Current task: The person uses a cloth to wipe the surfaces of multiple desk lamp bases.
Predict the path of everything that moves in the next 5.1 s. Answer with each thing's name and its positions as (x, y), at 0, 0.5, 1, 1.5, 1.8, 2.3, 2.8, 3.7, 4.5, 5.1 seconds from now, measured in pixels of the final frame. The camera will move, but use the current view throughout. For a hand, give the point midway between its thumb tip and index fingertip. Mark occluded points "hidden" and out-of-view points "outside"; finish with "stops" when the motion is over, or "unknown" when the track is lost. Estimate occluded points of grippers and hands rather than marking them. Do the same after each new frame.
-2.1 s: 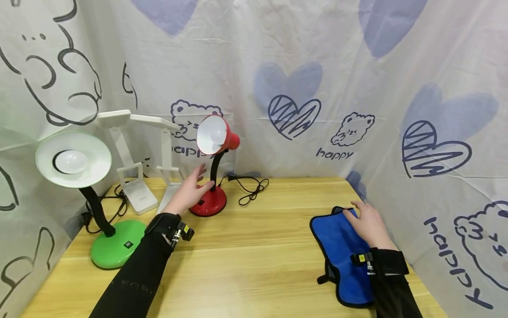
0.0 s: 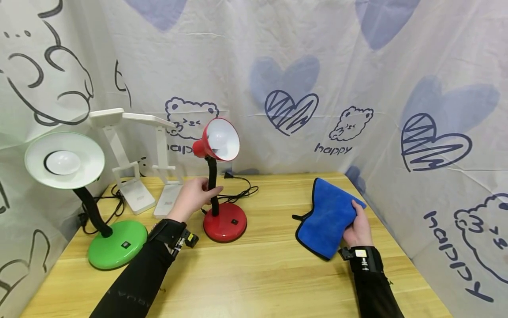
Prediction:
blue cloth with black trim: (329, 217) (330, 217) (329, 217) (331, 213) (336, 201) (280, 190) (261, 212) (254, 207) (252, 215) (252, 207)
left hand: (214, 192) (209, 193) (214, 201) (215, 198) (223, 199) (222, 194) (223, 189) (223, 178) (225, 182) (225, 183)
right hand: (349, 199) (352, 200) (351, 200) (357, 197) (353, 186) (281, 199) (236, 227) (223, 219) (231, 239) (227, 225)

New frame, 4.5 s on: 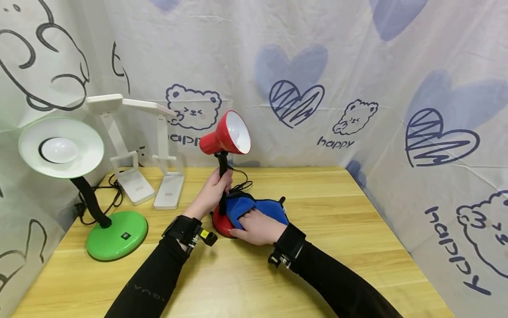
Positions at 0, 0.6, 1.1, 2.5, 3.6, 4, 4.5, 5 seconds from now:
right hand: (234, 232) (229, 219) (242, 238) (241, 231) (237, 233) (241, 244) (234, 225) (236, 225)

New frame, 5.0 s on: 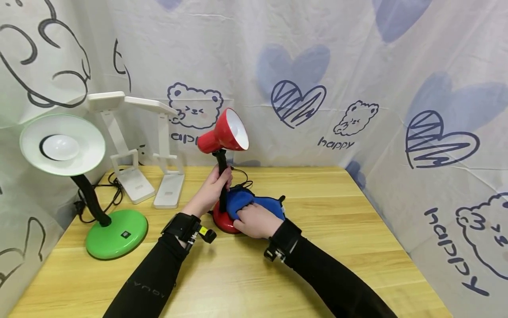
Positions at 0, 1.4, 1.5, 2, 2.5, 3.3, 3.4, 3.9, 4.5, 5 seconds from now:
blue cloth with black trim: (257, 203) (268, 219) (268, 219) (257, 205) (255, 204) (256, 205) (255, 203) (255, 204) (264, 209) (265, 212)
left hand: (228, 171) (227, 172) (227, 172) (228, 172) (228, 170) (225, 162) (225, 161) (204, 137) stops
right hand: (237, 225) (260, 233) (262, 226) (239, 205) (242, 203) (243, 209) (239, 207) (238, 205) (251, 216) (255, 222)

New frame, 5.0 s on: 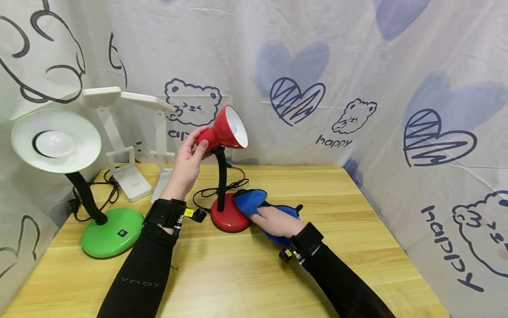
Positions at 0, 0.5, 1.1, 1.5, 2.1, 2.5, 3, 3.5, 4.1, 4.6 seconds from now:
blue cloth with black trim: (264, 210) (252, 196) (262, 206) (253, 219) (235, 215) (240, 221) (265, 211) (251, 198) (249, 198) (263, 222)
right hand: (254, 220) (227, 206) (245, 212) (232, 238) (205, 232) (225, 240) (248, 219) (235, 195) (239, 190) (257, 202)

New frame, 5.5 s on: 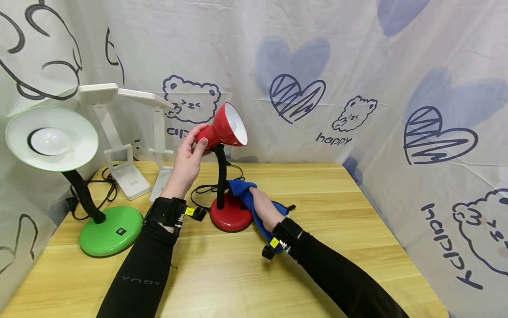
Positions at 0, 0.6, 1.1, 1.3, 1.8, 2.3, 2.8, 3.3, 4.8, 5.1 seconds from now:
blue cloth with black trim: (255, 208) (230, 193) (226, 196) (226, 195) (245, 198) (259, 214) (262, 226) (261, 222) (231, 231) (239, 230)
left hand: (205, 131) (205, 132) (205, 132) (204, 131) (206, 132) (206, 132) (206, 133) (206, 159) (221, 186) (220, 186)
right hand: (246, 187) (220, 185) (218, 189) (217, 188) (234, 181) (255, 204) (258, 221) (259, 218) (214, 224) (228, 224)

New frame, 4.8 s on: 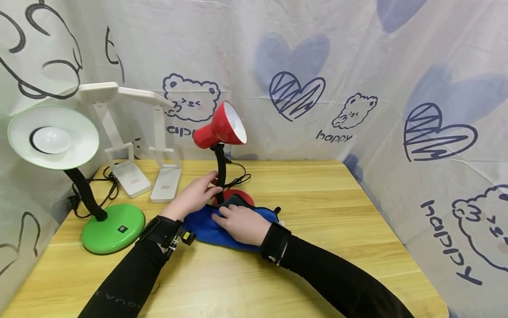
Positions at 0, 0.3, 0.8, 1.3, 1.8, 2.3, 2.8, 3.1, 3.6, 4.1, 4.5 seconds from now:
blue cloth with black trim: (231, 229) (239, 227) (232, 225) (246, 224) (253, 206) (251, 203) (257, 216) (251, 205) (252, 193) (253, 186) (255, 187)
right hand: (214, 222) (229, 222) (211, 219) (237, 216) (242, 193) (239, 188) (249, 199) (239, 189) (218, 190) stops

